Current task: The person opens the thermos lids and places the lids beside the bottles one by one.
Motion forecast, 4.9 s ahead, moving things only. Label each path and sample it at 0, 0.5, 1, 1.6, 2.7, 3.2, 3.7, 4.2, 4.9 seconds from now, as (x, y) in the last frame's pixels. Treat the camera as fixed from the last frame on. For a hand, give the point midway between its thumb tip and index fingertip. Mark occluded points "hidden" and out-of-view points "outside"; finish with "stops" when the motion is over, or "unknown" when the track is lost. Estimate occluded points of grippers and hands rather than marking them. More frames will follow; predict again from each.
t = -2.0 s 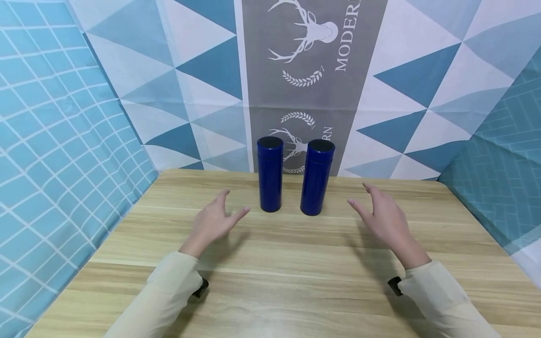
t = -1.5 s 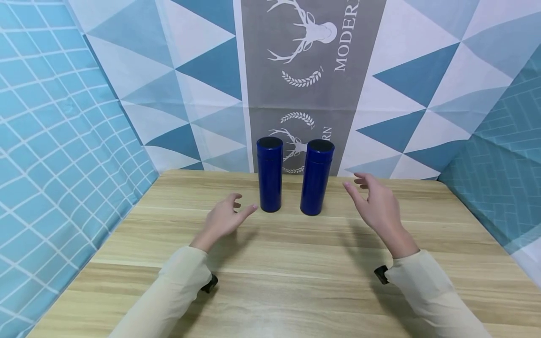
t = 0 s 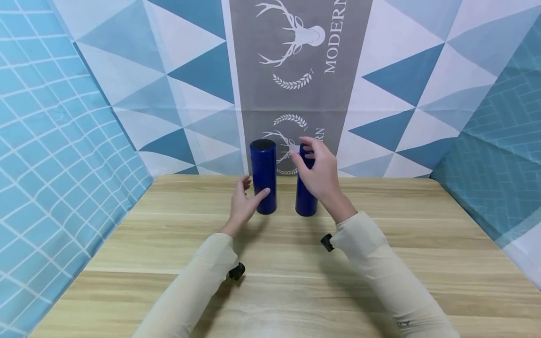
blue thermos bottle: (265, 185) (265, 185) (265, 185) (264, 185) (267, 197) (271, 204) (279, 207) (284, 216) (290, 231)
blue thermos lid with black top: (263, 149) (263, 149) (263, 149) (263, 149) (265, 160) (270, 166) (282, 168) (290, 173) (295, 188)
left hand: (253, 183) (258, 185) (259, 185) (260, 186) (262, 197) (267, 204) (275, 208) (282, 214) (291, 225)
right hand: (292, 145) (273, 141) (257, 142) (255, 145) (258, 158) (262, 164) (275, 166) (284, 171) (288, 188)

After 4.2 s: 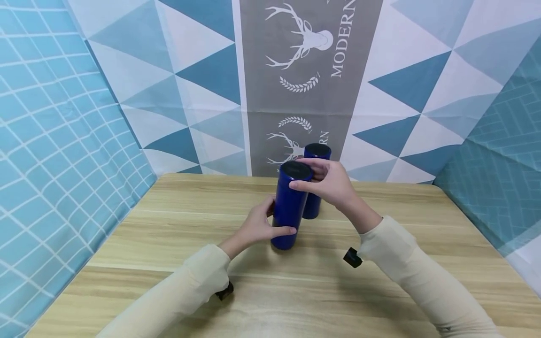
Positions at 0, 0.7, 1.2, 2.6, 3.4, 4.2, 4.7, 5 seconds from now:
blue thermos bottle: (288, 217) (295, 232) (295, 236) stops
blue thermos lid with black top: (295, 175) (299, 190) (300, 194) stops
left hand: (286, 215) (295, 227) (295, 232) (297, 228) (300, 225) (300, 229) stops
right hand: (289, 172) (293, 189) (294, 194) (294, 198) (292, 198) (292, 199) stops

